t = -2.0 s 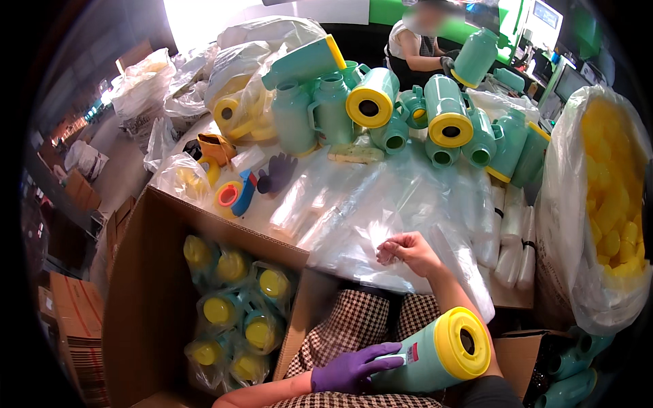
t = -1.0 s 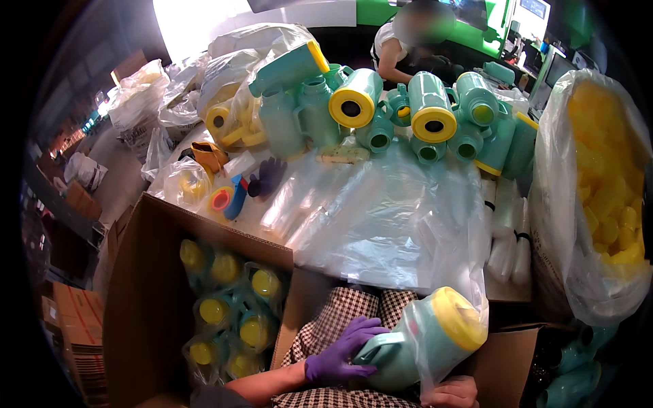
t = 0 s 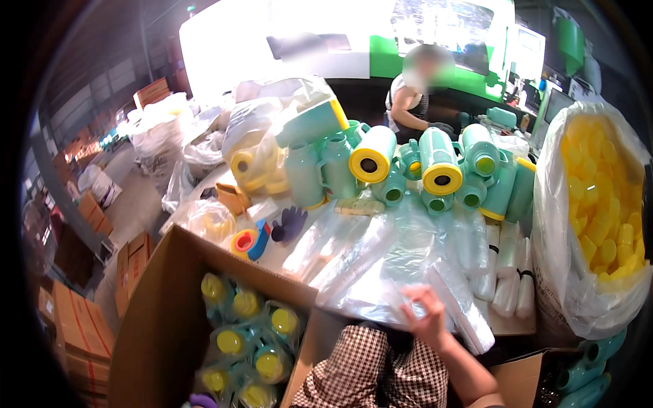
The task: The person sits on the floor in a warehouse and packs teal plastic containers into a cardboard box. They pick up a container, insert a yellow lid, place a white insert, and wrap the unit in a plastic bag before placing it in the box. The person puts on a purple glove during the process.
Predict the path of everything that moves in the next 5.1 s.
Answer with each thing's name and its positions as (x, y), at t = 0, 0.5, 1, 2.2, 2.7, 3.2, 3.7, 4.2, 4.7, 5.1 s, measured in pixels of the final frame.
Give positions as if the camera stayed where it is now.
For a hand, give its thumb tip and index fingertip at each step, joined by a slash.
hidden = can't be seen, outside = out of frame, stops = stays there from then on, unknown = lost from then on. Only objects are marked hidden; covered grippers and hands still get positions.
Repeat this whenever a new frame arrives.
teal jug with yellow base: (439, 161) (438, 162) (397, 382) (407, 391) (404, 384) (401, 378) (400, 385) (397, 384) (404, 386) (404, 392)
thin metal ring: hidden hidden hidden (575, 397) (416, 355) (405, 371) (408, 368) (405, 370) (409, 377) (402, 389)
left hand: (208, 400)/(199, 395) (248, 395)/(243, 388) (382, 327)/(391, 303) (393, 362)/(394, 347) (391, 352)/(408, 326) (392, 354)/(402, 337) (396, 356)/(405, 342) (392, 359)/(404, 345) (395, 357)/(405, 349) (390, 365)/(402, 357)
right hand: (404, 305)/(407, 289) (451, 190)/(442, 160) outside outside/(575, 399) (418, 387)/(416, 382) (424, 367)/(432, 356) (415, 377)/(422, 369) (401, 386)/(410, 377) (428, 384)/(433, 378) (433, 376)/(431, 359)

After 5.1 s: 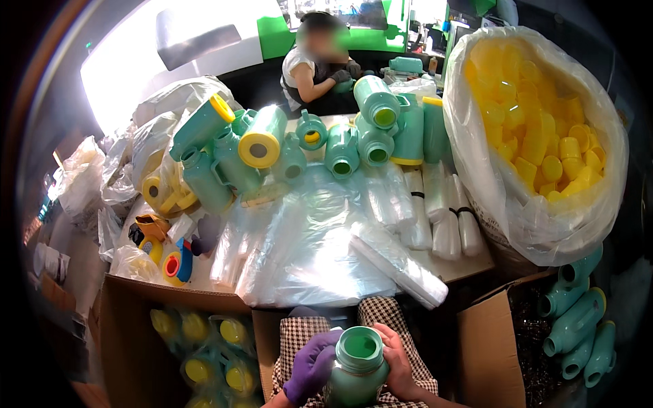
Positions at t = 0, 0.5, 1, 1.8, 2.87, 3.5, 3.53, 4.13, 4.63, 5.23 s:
teal jug with yellow base: (357, 372) (362, 375) (362, 373) (354, 379) (351, 354) (314, 329) (314, 327) (327, 309) (333, 344) (354, 336)
thin metal ring: (358, 367) (364, 377) (363, 378) (355, 384) hidden (350, 380) (350, 378) (365, 354) (361, 392) hidden
yellow plastic cup lid: hidden hidden hidden hidden hidden hidden hidden (377, 358) (369, 400) (376, 392)
yellow plastic cup lid: hidden hidden hidden hidden hidden hidden hidden (390, 370) (383, 406) (545, 338)
left hand: (333, 347)/(343, 336) (336, 360)/(346, 348) (338, 359)/(347, 350) (333, 358)/(322, 325) (285, 337)/(314, 310) (296, 361)/(287, 320) (297, 359)/(288, 317) (318, 344)/(290, 306) (310, 372)/(300, 334) (328, 367)/(323, 336)
right hand: (385, 346)/(378, 327) (382, 345)/(371, 333) (383, 347)/(369, 347) (366, 348)/(355, 342) (338, 385)/(321, 376) (552, 205)/(550, 191) (556, 203)/(556, 188) (372, 372)/(404, 342) outside/(377, 369) (542, 343)/(568, 298)

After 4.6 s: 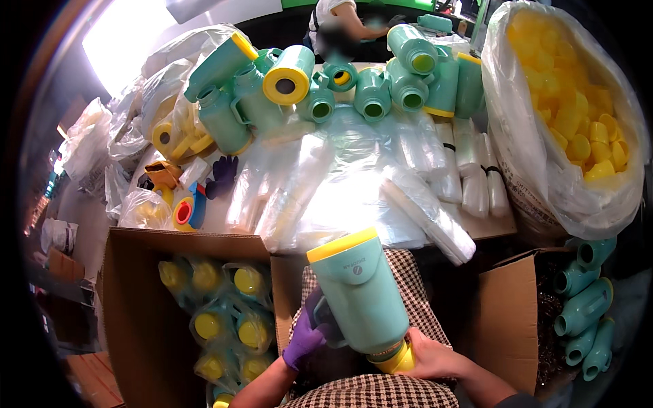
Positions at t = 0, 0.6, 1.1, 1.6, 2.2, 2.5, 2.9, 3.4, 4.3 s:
teal jug with yellow base: (359, 296) (380, 288) (380, 294) (404, 320) (395, 318) (392, 313) (382, 303) (385, 304) (172, 377)
clear plastic bag: hidden hidden hidden (354, 205) (348, 208) (362, 201) (346, 193) (405, 251) (171, 361)
yellow plastic cup lid: (393, 359) (399, 351) hidden hidden hidden hidden hidden hidden outside
yellow plastic cup lid: (403, 366) (561, 313) (543, 312) stops
left hand: (334, 327)/(324, 284) (351, 321)/(347, 287) (343, 325)/(344, 288) (365, 353)/(371, 310) (354, 355)/(354, 313) (347, 355)/(352, 311) (331, 254)/(329, 242) (340, 345)/(337, 311) (160, 398)/(144, 381)
right hand: (396, 372)/(400, 325) (558, 316)/(588, 274) (390, 355)/(385, 340) (395, 231)/(399, 227) (355, 229)/(359, 223) (374, 203)/(376, 200) (334, 244)/(332, 244) (417, 337)/(416, 338) (332, 395)/(311, 391)

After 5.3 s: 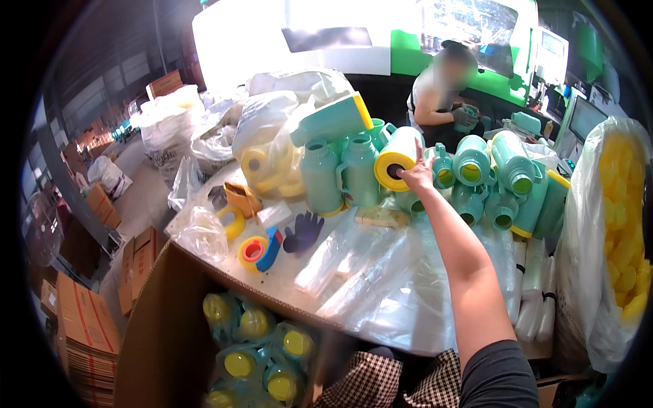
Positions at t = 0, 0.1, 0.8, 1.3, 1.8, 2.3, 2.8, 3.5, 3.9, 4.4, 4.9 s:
teal jug with yellow base: (400, 158) (396, 156) outside (416, 405) outside outside outside outside outside outside (414, 392)
thin metal ring: hidden hidden hidden hidden (520, 371) (429, 379) (413, 399) outside (406, 401) outside hidden
left hand: outside outside (412, 351)/(410, 354) (425, 366)/(417, 367) (420, 381)/(434, 364) (412, 386)/(421, 351) (408, 392)/(407, 368) outside/(410, 389) (389, 384)/(398, 384) outside (375, 372)/(402, 346)
right hand: (398, 172)/(416, 139) (396, 173)/(410, 142) outside outside (542, 377)/(536, 375) (430, 407)/outside (441, 387)/(433, 367) outside/(431, 393) (430, 385)/(420, 384) (417, 391)/(398, 377) outside

